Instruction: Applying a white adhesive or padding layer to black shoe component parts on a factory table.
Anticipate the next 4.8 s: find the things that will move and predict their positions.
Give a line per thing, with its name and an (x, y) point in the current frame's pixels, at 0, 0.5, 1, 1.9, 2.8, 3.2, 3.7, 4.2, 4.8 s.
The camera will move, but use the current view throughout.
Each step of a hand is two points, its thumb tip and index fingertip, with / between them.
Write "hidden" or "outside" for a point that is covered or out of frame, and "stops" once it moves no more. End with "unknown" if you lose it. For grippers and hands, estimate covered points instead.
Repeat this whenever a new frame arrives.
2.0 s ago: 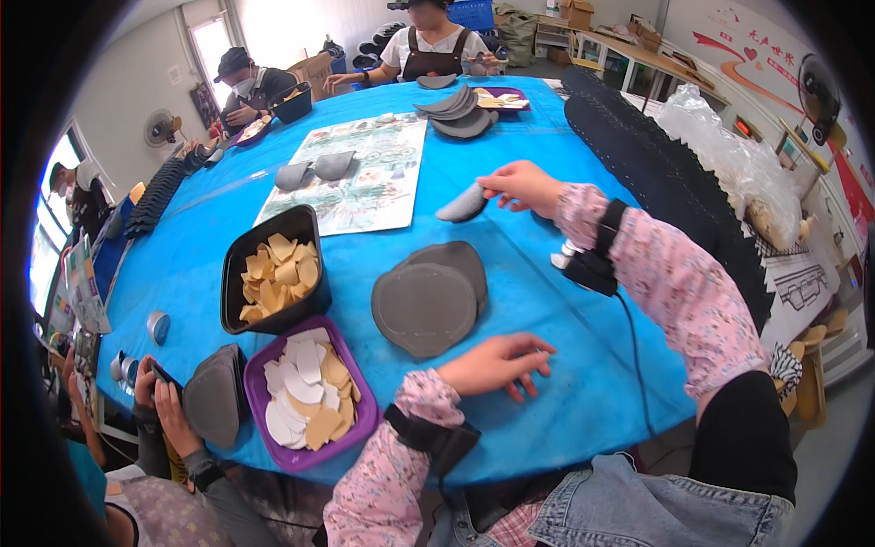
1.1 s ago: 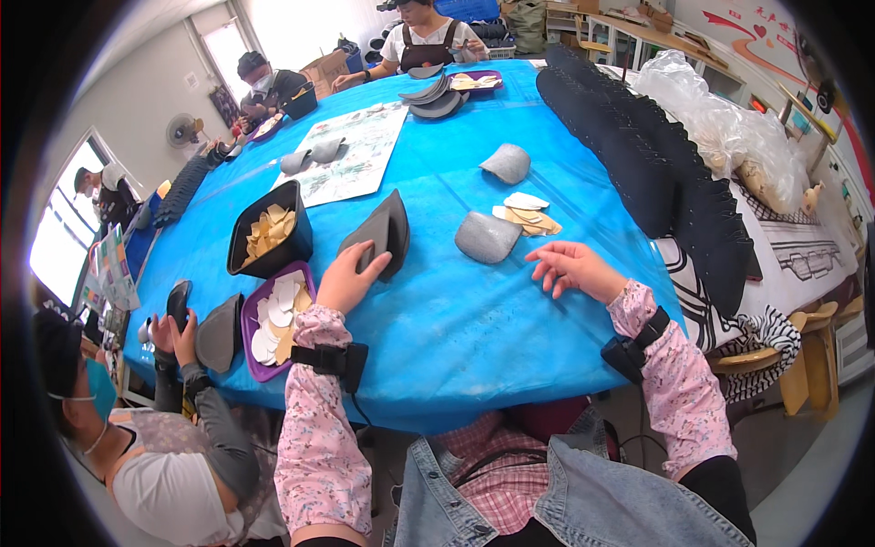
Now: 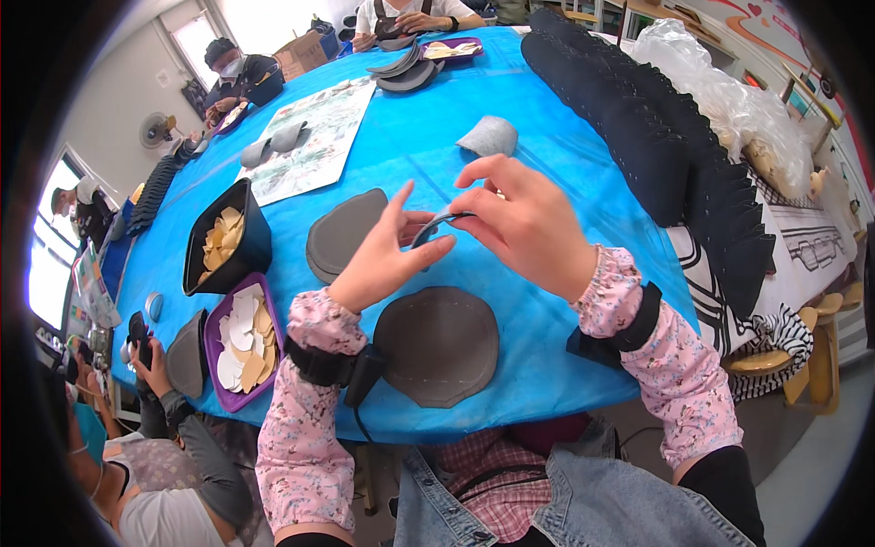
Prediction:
curved black and grey shoe stiffener: (435, 224) (472, 265) (470, 341) (466, 356) (467, 356) (463, 354) (459, 347) (460, 346) (441, 349)
left hand: (448, 241)/(409, 187) (335, 282)/(385, 242) (415, 385)/(410, 339) (454, 415)/(423, 343) (454, 418)/(424, 346) (451, 414)/(420, 344) (450, 403)/(415, 328) (447, 401)/(417, 328) (434, 375)/(415, 329)
right hand: (462, 225)/(465, 203) (523, 295)/(543, 292) (514, 338)/(534, 343) (508, 353)/(529, 358) (510, 353)/(532, 357) (507, 350)/(527, 355) (503, 338)/(524, 346) (502, 338)/(523, 344) (490, 337)/(510, 341)

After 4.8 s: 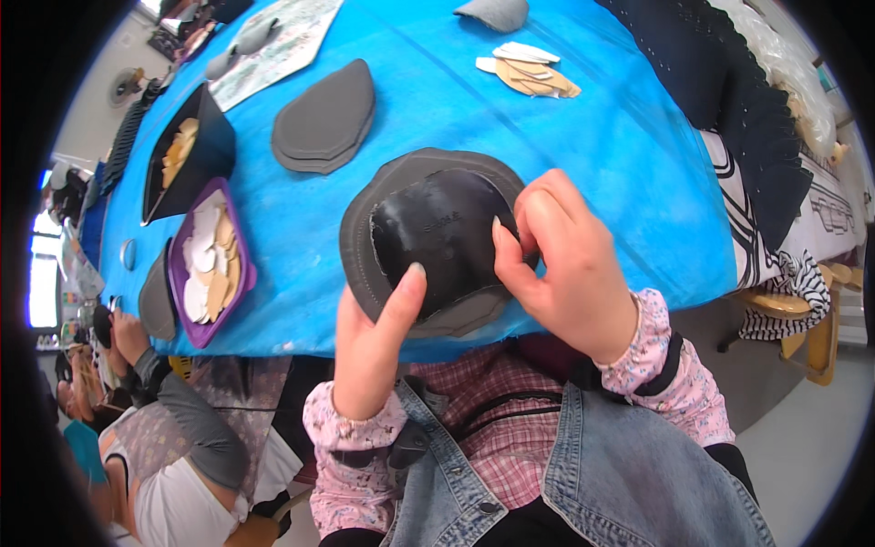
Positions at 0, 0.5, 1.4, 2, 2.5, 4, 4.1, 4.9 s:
curved black and grey shoe stiffener: (440, 241) (312, 234) (587, 153) (597, 31) hidden (594, 42) stops
dark grey foam shoe pad: (432, 242) (319, 220) (553, 132) (600, 39) hidden (600, 50) stops
curved black and grey shoe stiffener: (495, 12) (495, 12) (495, 12) (495, 12) (481, 9) (421, 253) (434, 262) (480, 258)
dark grey foam shoe pad: (324, 115) (324, 115) (324, 115) (324, 115) (329, 119) (471, 245) stops
left hand: (432, 277)/(405, 218) (310, 249)/(313, 224) (489, 106)/(464, 87) (354, 153)/(343, 101) (307, 124)/(310, 102) (436, 371)/(339, 177) (441, 377)/(364, 195) (451, 353)/(387, 231)
right hand: (504, 227)/(532, 232) (599, 360)/(622, 349) (676, 91)/(614, 9) (612, 17)/outside (479, 35)/outside (519, 288)/(542, 262) (511, 296)/(539, 287) (538, 264)/(564, 272)

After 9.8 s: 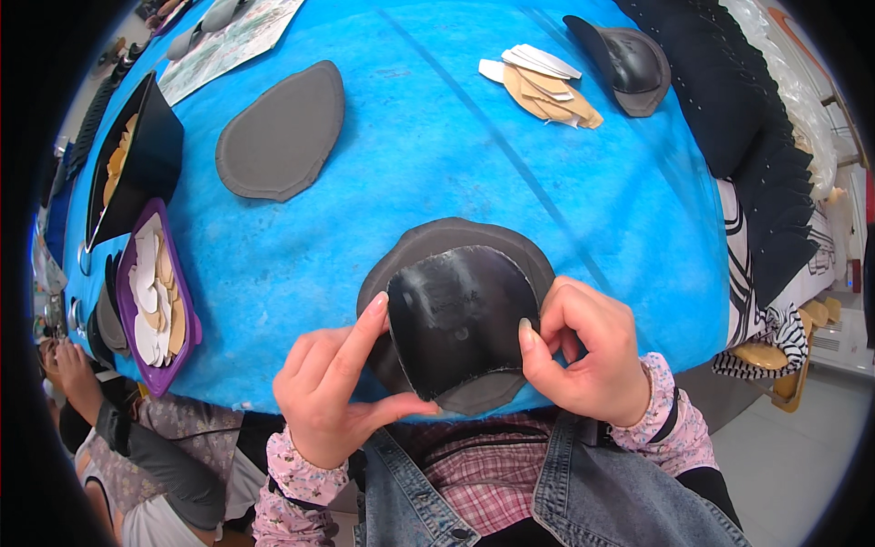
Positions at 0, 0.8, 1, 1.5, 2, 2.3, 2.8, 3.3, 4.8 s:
curved black and grey shoe stiffener: (461, 319) (457, 321) (457, 313) (457, 318) (457, 318) (456, 315) (455, 316) (457, 310) (462, 349)
dark grey foam shoe pad: (455, 313) (455, 313) (455, 313) (455, 313) (455, 313) (455, 313) (455, 313) (455, 313) (455, 354)
left hand: (432, 400)/(380, 298) (430, 402)/(377, 298) (429, 397)/(376, 291) (429, 403)/(369, 286) (429, 398)/(376, 289) (429, 395)/(375, 286) (428, 401)/(368, 286) (433, 397)/(300, 257) (378, 346)/(342, 291)

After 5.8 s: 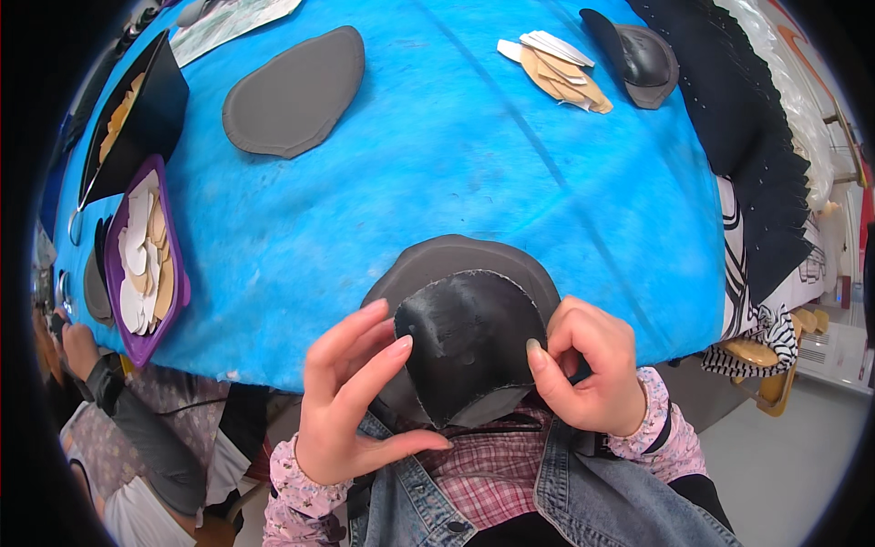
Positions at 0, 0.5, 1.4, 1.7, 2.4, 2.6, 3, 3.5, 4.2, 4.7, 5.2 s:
curved black and grey shoe stiffener: (468, 343) (469, 339) (480, 330) (479, 327) (473, 331) (472, 329) (471, 333) (465, 315) (461, 308) (444, 349) (346, 463)
dark grey foam shoe pad: (461, 328) (461, 328) (475, 307) (472, 304) (469, 315) (469, 315) (469, 315) (469, 315) (469, 315) (464, 351) (352, 379)
left hand: (448, 441)/(403, 332) (444, 420)/(405, 332) (448, 433)/(414, 288) (435, 416)/(403, 305) (436, 405)/(410, 296) (436, 400)/(411, 293) (435, 405)/(410, 297) (437, 398)/(403, 279) (433, 387)/(345, 261) (411, 387)/(427, 350) (292, 399)/(316, 333)
right hand: (528, 346)/(560, 360) (528, 340)/(559, 353) (555, 361)/(581, 378) (565, 344)/(595, 356) (532, 339)/(565, 355) (532, 340)/(564, 353) (532, 341)/(564, 357) (532, 326)/(563, 342) (524, 318)/(557, 331) (525, 391)/(561, 414) (661, 451)/(682, 394)

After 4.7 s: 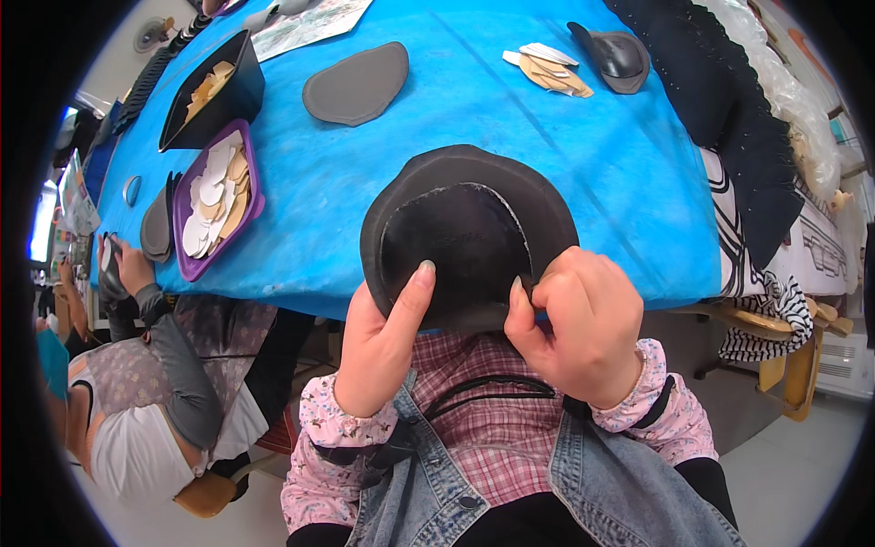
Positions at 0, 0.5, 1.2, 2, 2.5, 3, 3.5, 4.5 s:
curved black and grey shoe stiffener: (455, 250) (370, 234) (609, 285) (626, 304) hidden (479, 125) (513, 93) (513, 93)
dark grey foam shoe pad: (468, 235) (386, 203) (629, 294) (583, 236) hidden (482, 137) (514, 93) (514, 93)
small white adhesive padding piece: (548, 55) (548, 55) (548, 55) (548, 55) (548, 55) (548, 55) (550, 59) (511, 61)
left hand: (427, 269)/(443, 253) (339, 234)/(364, 208) (526, 236)/(547, 206) (341, 107)/(453, 79) (344, 10)/outside (455, 93)/(439, 68) (419, 37)/(427, 19) (495, 75)/(503, 51)
right hand: (518, 281)/(548, 296) (634, 307)/(631, 237) (675, 228)/(565, 167) (551, 205)/(587, 100) (497, 68)/(532, 5) (536, 54)/(541, 68) (567, 75)/(574, 80) (517, 70)/(514, 85)

